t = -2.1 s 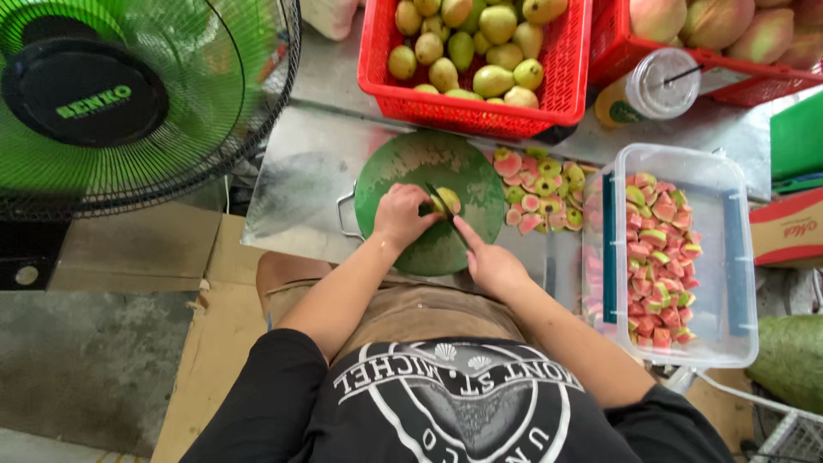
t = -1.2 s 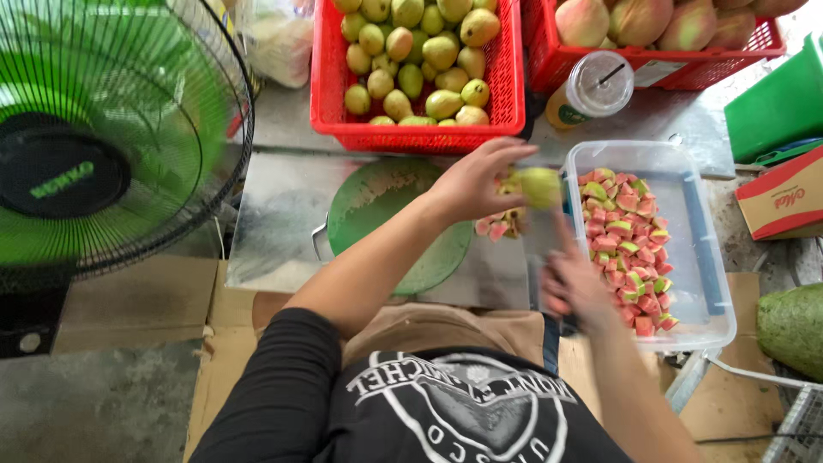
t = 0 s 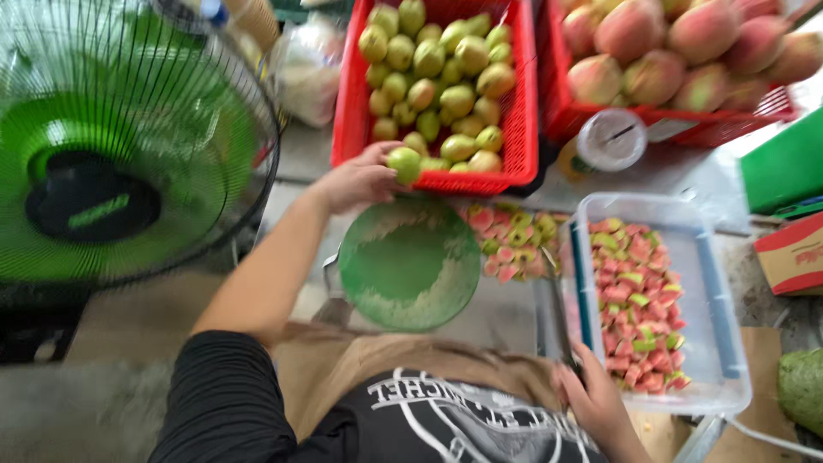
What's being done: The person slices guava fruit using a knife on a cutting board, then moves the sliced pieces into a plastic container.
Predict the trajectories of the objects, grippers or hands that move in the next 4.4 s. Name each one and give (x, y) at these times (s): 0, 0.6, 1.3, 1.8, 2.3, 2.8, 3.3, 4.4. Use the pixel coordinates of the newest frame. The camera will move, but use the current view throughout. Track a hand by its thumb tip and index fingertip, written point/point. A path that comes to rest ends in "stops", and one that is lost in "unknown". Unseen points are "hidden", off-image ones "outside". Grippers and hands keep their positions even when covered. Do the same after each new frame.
kitchen knife: (561, 322) (435, 272) (440, 265) (427, 268) (442, 267) (418, 265) (412, 260) (412, 272)
small round green guava: (404, 165) (404, 250) (389, 265) (398, 253) (391, 260) (399, 253) (394, 253) (394, 263)
left hand: (394, 175)/(399, 151) (410, 261)/(400, 234) (390, 278)/(391, 237) (402, 267)/(391, 237) (394, 272)/(389, 240) (400, 264)/(382, 243) (396, 272)/(381, 254) (394, 279)/(368, 237)
right hand: (566, 375)/(569, 342) (453, 304)/(445, 265) (457, 301)/(447, 263) (448, 299)/(436, 259) (459, 293)/(449, 258) (446, 301)/(427, 264) (437, 292)/(422, 254) (444, 301)/(425, 267)

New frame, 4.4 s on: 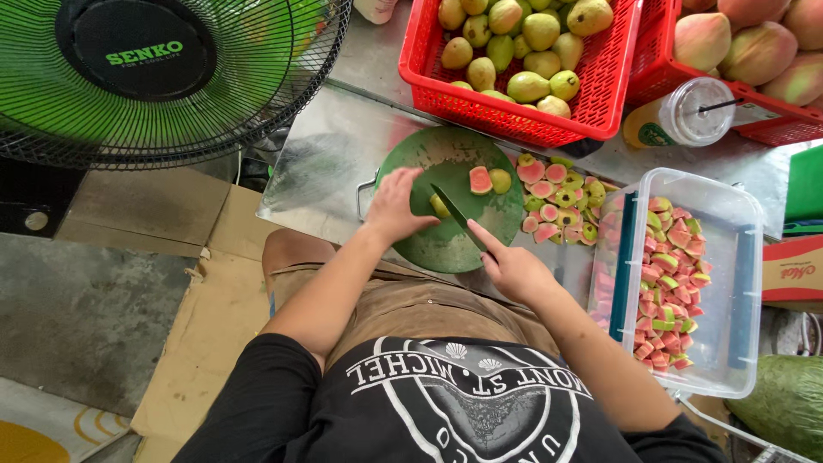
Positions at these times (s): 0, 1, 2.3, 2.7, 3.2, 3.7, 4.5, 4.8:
kitchen knife: (459, 219) (491, 241) (481, 257) (582, 269) (648, 340) (473, 228) (503, 224) (478, 233)
small round green guava: (440, 206) (453, 217) (458, 214) (590, 209) hidden hidden hidden hidden
pink guava slab: (480, 180) (480, 180) (480, 180) (468, 186) (455, 193) (453, 206) (457, 207) (455, 214)
left hand: (435, 221)/(420, 171) (451, 237)/(448, 218) (451, 227)/(466, 206) (536, 193)/(541, 152) (455, 213)/(454, 179) (449, 223)/(438, 198) (446, 224)/(464, 197) (453, 231)/(447, 207)
right hand: (485, 257)/(474, 217) (510, 280)/(500, 239) (497, 268)/(493, 243) (590, 291)/(594, 256) (632, 375)/(647, 335) (490, 265)/(486, 226) (508, 269)/(519, 228) (494, 277)/(494, 234)

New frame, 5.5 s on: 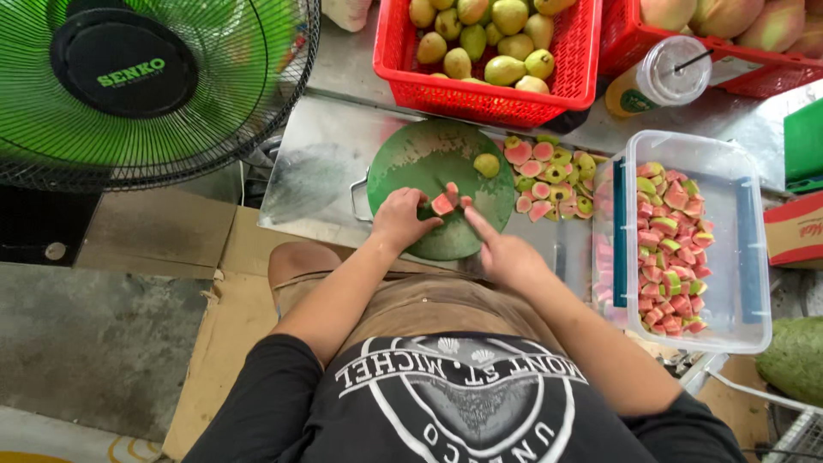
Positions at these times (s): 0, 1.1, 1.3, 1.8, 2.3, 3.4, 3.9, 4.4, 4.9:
kitchen knife: (463, 219) (525, 238) (647, 249) (677, 284) (487, 208) (472, 213) (512, 209) (482, 207) (459, 202)
pink guava slab: (444, 203) (513, 183) (658, 177) hidden hidden hidden hidden hidden hidden
green-skinned guava piece: (486, 165) (486, 165) (486, 165) (459, 177) (455, 194) (459, 205) (456, 192) (447, 193) (445, 194)
left hand: (437, 222)/(423, 203) (514, 205)/(520, 162) (641, 213)/(666, 150) (463, 185)/(472, 169) (437, 211)/(434, 165) (448, 213)/(473, 194) (461, 210)/(454, 188) (441, 210)/(434, 187) (439, 206)/(435, 192)
right hand: (484, 252)/(472, 210) (523, 252)/(531, 211) (642, 280)/(669, 232) (669, 301)/(690, 265) (508, 241)/(498, 203) (501, 252)/(486, 216) (521, 248)/(522, 208) (500, 245)/(495, 204) (480, 241)/(469, 205)

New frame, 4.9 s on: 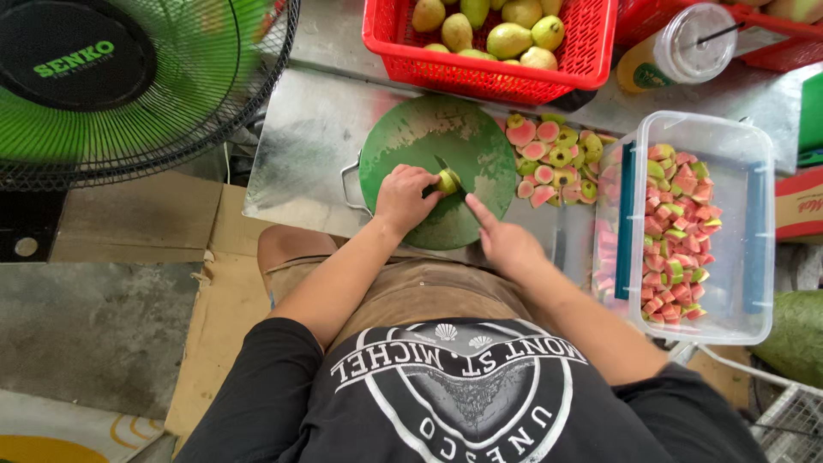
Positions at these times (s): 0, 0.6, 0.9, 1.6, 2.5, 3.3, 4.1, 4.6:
kitchen knife: (460, 192) (458, 203) (474, 199) (529, 202) (687, 315) (469, 195) (481, 191) (460, 173)
green-skinned guava piece: (446, 183) (448, 186) (446, 185) (527, 155) hidden hidden hidden hidden
pear-shaped yellow-green guava: (508, 40) (508, 40) (508, 40) (508, 40) (523, 42) (440, 178) stops
left hand: (440, 195)/(436, 180) (438, 200)/(431, 190) (436, 196)/(428, 183) (520, 174)/(532, 134) (530, 60)/(506, 29) (448, 194)/(422, 171) (446, 187)/(440, 161) (443, 186)/(440, 158)
right hand: (482, 233)/(472, 195) (480, 239)/(470, 197) (489, 234)/(487, 191) (535, 230)/(540, 186) (652, 369)/(698, 341) (491, 239)/(483, 197) (503, 232)/(496, 188) (482, 220)/(475, 179)

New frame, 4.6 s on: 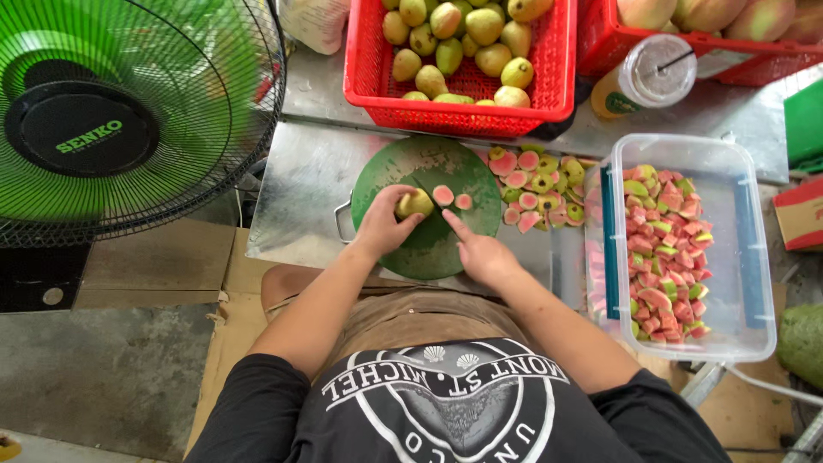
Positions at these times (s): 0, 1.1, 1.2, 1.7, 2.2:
kitchen knife: (435, 203) (458, 216) (454, 212) (427, 189) (442, 201)
pear-shaped yellow-green guava: (414, 205) (427, 199) (427, 198) (415, 186) (409, 184)
left hand: (419, 218)/(413, 192) (424, 212)/(411, 192) (424, 213)/(412, 193) (411, 195)/(392, 178) (416, 198)/(395, 168)
right hand: (462, 246)/(450, 208) (476, 244)/(486, 237) (471, 241)/(482, 235) (443, 220)/(452, 212) (452, 227)/(459, 221)

